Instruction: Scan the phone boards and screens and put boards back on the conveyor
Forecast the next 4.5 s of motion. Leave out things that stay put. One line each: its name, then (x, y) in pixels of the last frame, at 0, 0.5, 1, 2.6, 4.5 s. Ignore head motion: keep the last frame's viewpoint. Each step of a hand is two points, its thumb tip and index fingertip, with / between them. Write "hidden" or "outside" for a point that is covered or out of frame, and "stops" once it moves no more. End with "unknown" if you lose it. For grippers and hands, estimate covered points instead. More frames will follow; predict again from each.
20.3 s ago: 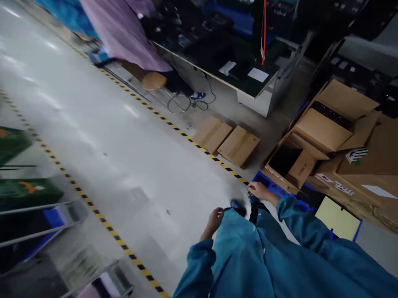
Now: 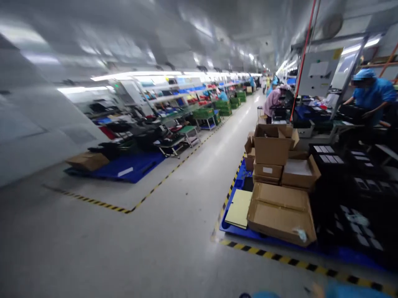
cardboard box marked 144: hidden (268, 163) (268, 163) outside hidden

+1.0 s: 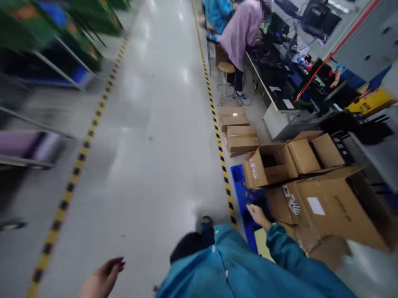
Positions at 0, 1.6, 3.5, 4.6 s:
cardboard box marked 144: (241, 140) (184, 293) hidden outside
left hand: (148, 255)/(144, 259) outside unknown
right hand: (247, 201)/(249, 203) outside outside unknown

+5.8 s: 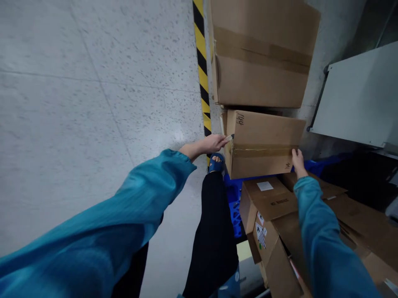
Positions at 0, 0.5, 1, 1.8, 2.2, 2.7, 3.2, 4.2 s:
cardboard box marked 144: (264, 145) (239, 149) (226, 149) (209, 149) (198, 152) (184, 163) (156, 176) (16, 159)
small cutter blade: (228, 138) (186, 151) (166, 160) (145, 164) (127, 166) (118, 176) (111, 185) hidden
left hand: (230, 142)/(223, 146) (187, 155)/(177, 161) (165, 168)/(157, 173) (145, 167)/(146, 174) (128, 169)/(125, 177) (131, 209)/(121, 211) (101, 185)/(114, 188) outside
right hand: (296, 150)/(296, 149) (272, 150)/(274, 156) (253, 153)/(259, 156) (195, 170)/(198, 163) (179, 174)/(184, 166) (172, 189)/(176, 186) (139, 224)/(151, 220) (66, 187)/(85, 175)

